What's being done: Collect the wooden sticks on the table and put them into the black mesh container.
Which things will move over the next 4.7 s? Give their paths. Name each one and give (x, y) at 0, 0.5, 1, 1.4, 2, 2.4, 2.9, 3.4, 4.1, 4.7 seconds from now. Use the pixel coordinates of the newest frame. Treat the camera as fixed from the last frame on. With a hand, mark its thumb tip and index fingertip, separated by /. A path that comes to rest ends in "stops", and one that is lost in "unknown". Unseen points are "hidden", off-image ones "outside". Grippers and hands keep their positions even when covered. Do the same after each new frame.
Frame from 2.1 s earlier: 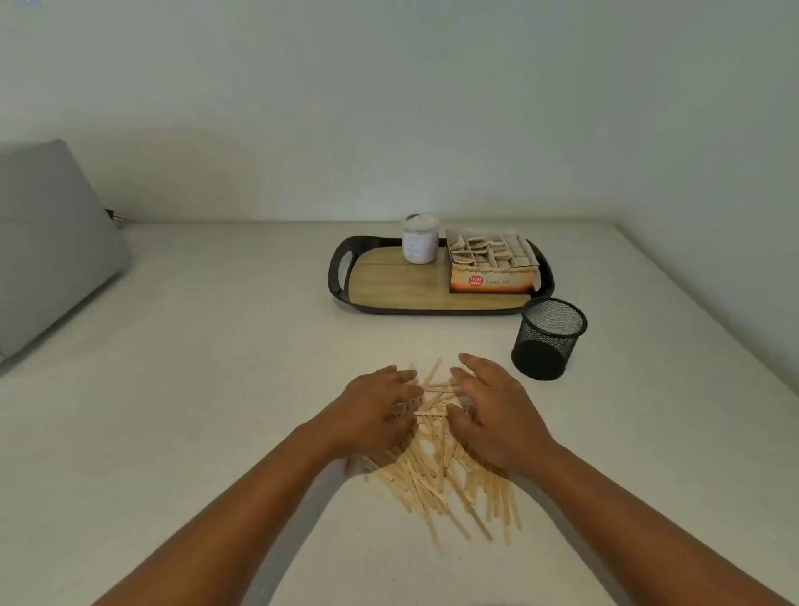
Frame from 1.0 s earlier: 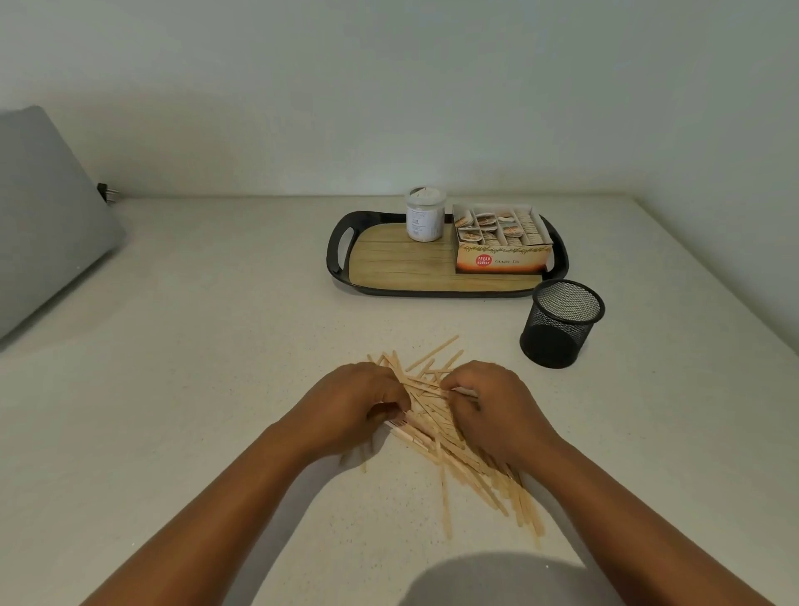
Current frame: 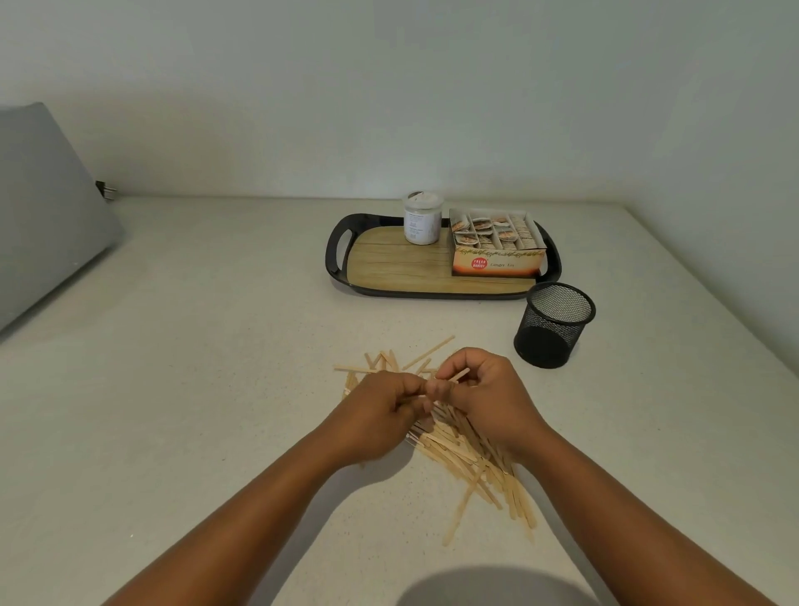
bunch of wooden sticks: (431, 390) (439, 380) (424, 386) (424, 376) (412, 398) (412, 396) (404, 401) (401, 405) (417, 399) (424, 397)
left hand: (427, 400)/(440, 402) (440, 392)/(461, 382) (421, 407)/(443, 408) (425, 384)/(432, 393) (417, 413)/(427, 414) (417, 418)/(429, 407) (412, 416)/(434, 403) (408, 429)/(424, 426) (405, 424)/(417, 402) (396, 408)/(413, 407)
right hand: (427, 381)/(435, 378) (430, 370)/(428, 361) (414, 389)/(412, 386) (422, 361)/(409, 357) (407, 402)/(401, 398) (412, 399)/(399, 399) (400, 404)/(397, 402) (393, 420)/(399, 419) (455, 414)/(462, 409) (463, 386)/(456, 381)

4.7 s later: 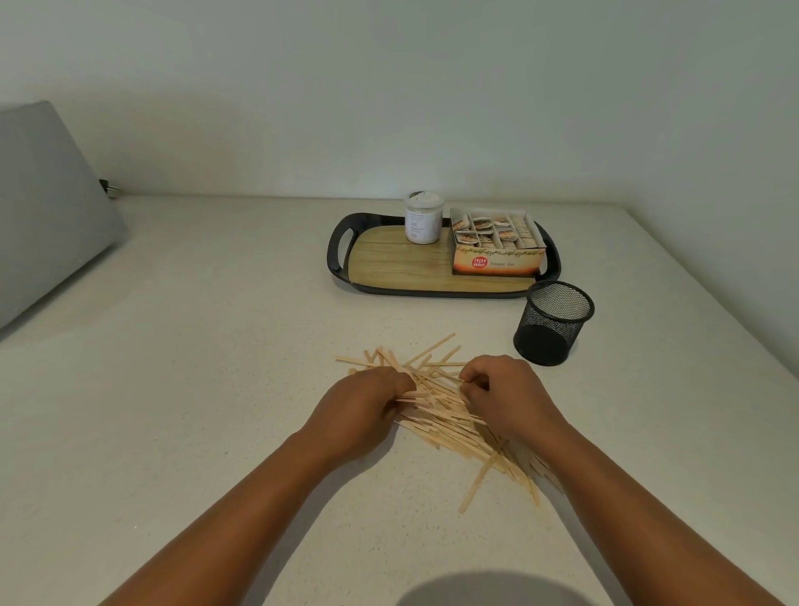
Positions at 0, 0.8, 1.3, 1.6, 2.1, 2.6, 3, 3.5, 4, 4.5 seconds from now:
bunch of wooden sticks: (424, 392) (431, 357) (424, 355) (419, 353) (418, 355) (423, 366) (414, 370) (419, 394) (401, 395) (398, 380)
left hand: (396, 403)/(413, 402) (425, 345)/(441, 354) (422, 349)/(445, 352) (425, 369)/(444, 354) (423, 384)/(436, 381) (431, 396)/(452, 381) (426, 391)/(442, 376) (434, 389)/(441, 384) (394, 355)/(397, 404) (396, 395)/(381, 394)
right hand: (463, 383)/(456, 378) (437, 354)/(432, 346) (431, 353)/(425, 341) (427, 358)/(424, 347) (409, 371)/(420, 313) (402, 368)/(409, 361) (415, 349)/(411, 311) (414, 381)/(400, 372) (421, 414)/(413, 394) (432, 407)/(446, 404)

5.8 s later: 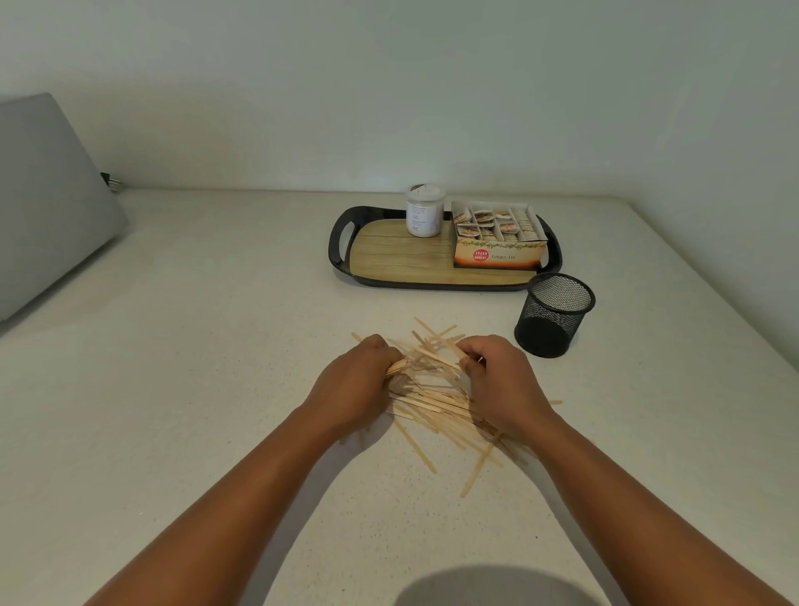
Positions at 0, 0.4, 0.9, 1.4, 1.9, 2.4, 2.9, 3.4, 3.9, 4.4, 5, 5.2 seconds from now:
bunch of wooden sticks: (422, 362) (424, 325) (422, 345) (406, 347) (401, 347) (401, 340) (409, 339) (423, 348) (435, 360) (494, 331) (474, 343) (467, 348)
left hand: (389, 380)/(406, 372) (385, 335)/(402, 329) (412, 335)/(434, 330) (410, 328)/(428, 333) (401, 325)/(426, 327) (408, 303)/(432, 324) (416, 299)/(383, 268) (410, 307)/(422, 326) (427, 314)/(453, 309) (451, 400)/(462, 383) (447, 357)/(463, 345) (450, 360)/(465, 370)
right hand: (464, 358)/(450, 352) (464, 331)/(454, 318) (436, 347)/(427, 329) (420, 355)/(419, 341) (417, 356)/(409, 341) (413, 361)/(404, 347) (425, 357)/(407, 345) (416, 353)/(405, 358) (410, 355)/(406, 357) (491, 297)/(479, 311) (472, 315)/(452, 316) (461, 323)/(444, 317)

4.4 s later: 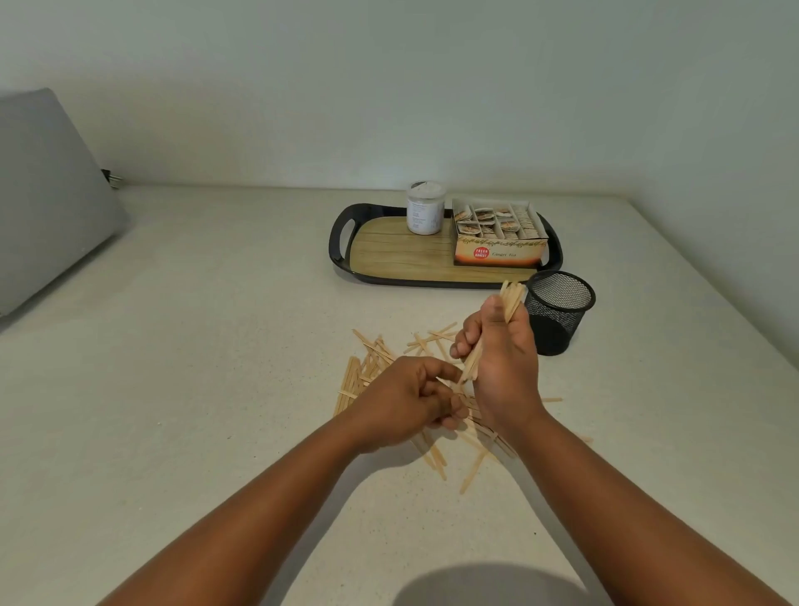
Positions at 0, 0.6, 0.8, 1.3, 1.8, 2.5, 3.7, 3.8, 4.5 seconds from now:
bunch of wooden sticks: (494, 327) (474, 340) (467, 345) (452, 354) (444, 358) (465, 319) (563, 263) (564, 267) (552, 304)
left hand: (451, 397)/(462, 380) (447, 354)/(463, 342) (450, 357)/(465, 367) (451, 352)/(463, 346) (438, 348)/(451, 343) (436, 323)/(455, 316) (550, 265)/(554, 273) (553, 265)/(553, 273) (547, 278)/(551, 279)
right hand: (492, 294)/(479, 308) (472, 312)/(453, 312) (461, 320)/(445, 314) (449, 325)/(425, 325) (450, 330)/(434, 328) (488, 301)/(473, 307) (575, 235)/(562, 253) (580, 240)/(564, 255) (564, 271)/(551, 284)

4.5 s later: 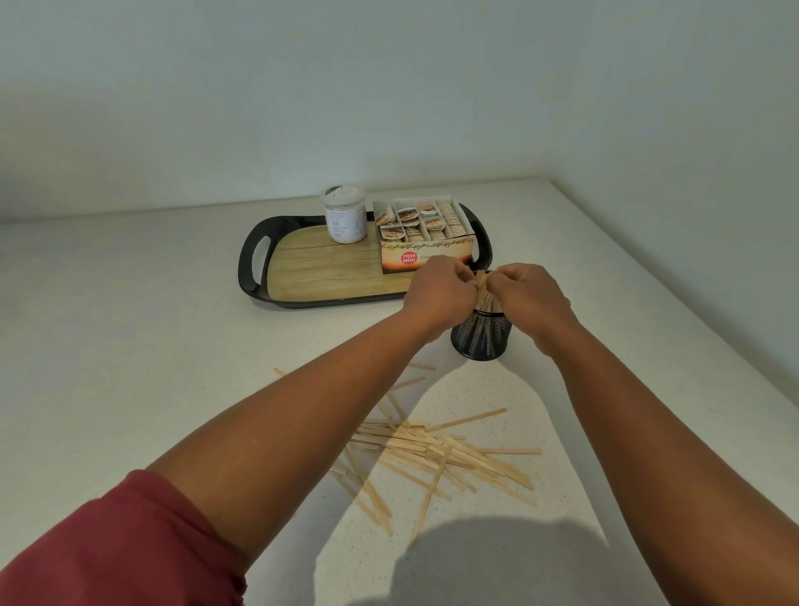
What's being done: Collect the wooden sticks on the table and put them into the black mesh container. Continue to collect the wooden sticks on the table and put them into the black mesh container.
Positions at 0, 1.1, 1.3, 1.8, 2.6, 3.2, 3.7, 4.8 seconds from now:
bunch of wooden sticks: hidden hidden (411, 444) (408, 440) (389, 391) (383, 399) (371, 400) (365, 412)
left hand: (474, 283)/(479, 282) (421, 293)/(429, 287) (391, 362)/(396, 346) (378, 449)/(382, 425) (322, 403)/(335, 408) (374, 411)/(382, 414) (379, 414)/(382, 400) (365, 423)/(384, 422)
right hand: (490, 273)/(479, 287) (455, 305)/(442, 298) (414, 389)/(411, 377) (457, 452)/(439, 430) (441, 385)/(424, 372) (378, 386)/(373, 371) (369, 393)/(369, 378) (360, 402)/(346, 382)

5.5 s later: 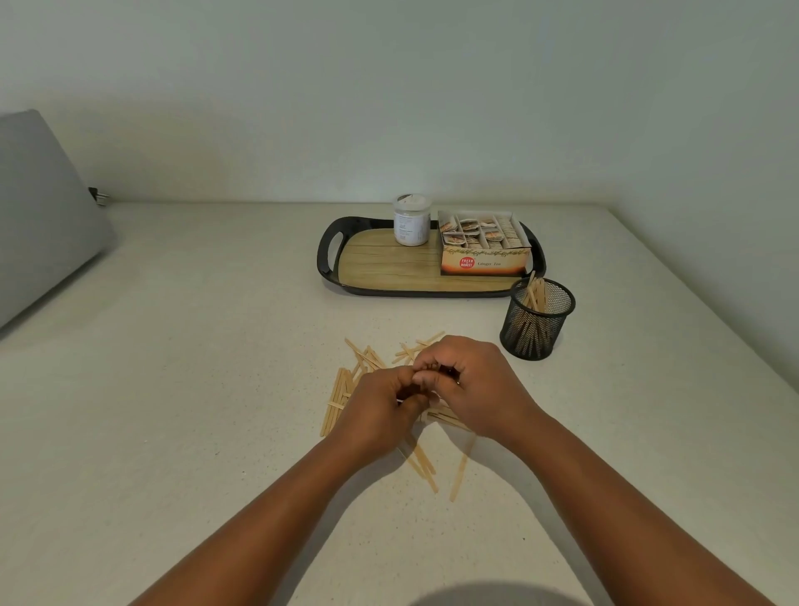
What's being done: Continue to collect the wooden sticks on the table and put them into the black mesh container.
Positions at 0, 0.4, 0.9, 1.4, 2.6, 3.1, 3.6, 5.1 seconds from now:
bunch of wooden sticks: (422, 385) (415, 388) (417, 366) (402, 402) (420, 380) (422, 362) (415, 353) (399, 355)
left hand: (423, 395)/(437, 390) (420, 399)/(436, 399) (414, 373)/(430, 380) (361, 383)/(337, 380) (387, 394)/(391, 401) (398, 358)/(407, 364) (414, 348)/(429, 353) (403, 319)/(369, 294)
right hand: (420, 373)/(411, 368) (418, 380)/(405, 376) (424, 358)/(421, 328) (447, 405)/(454, 401) (455, 369)/(448, 374) (437, 362)/(435, 350) (423, 357)/(427, 347) (410, 366)/(413, 363)

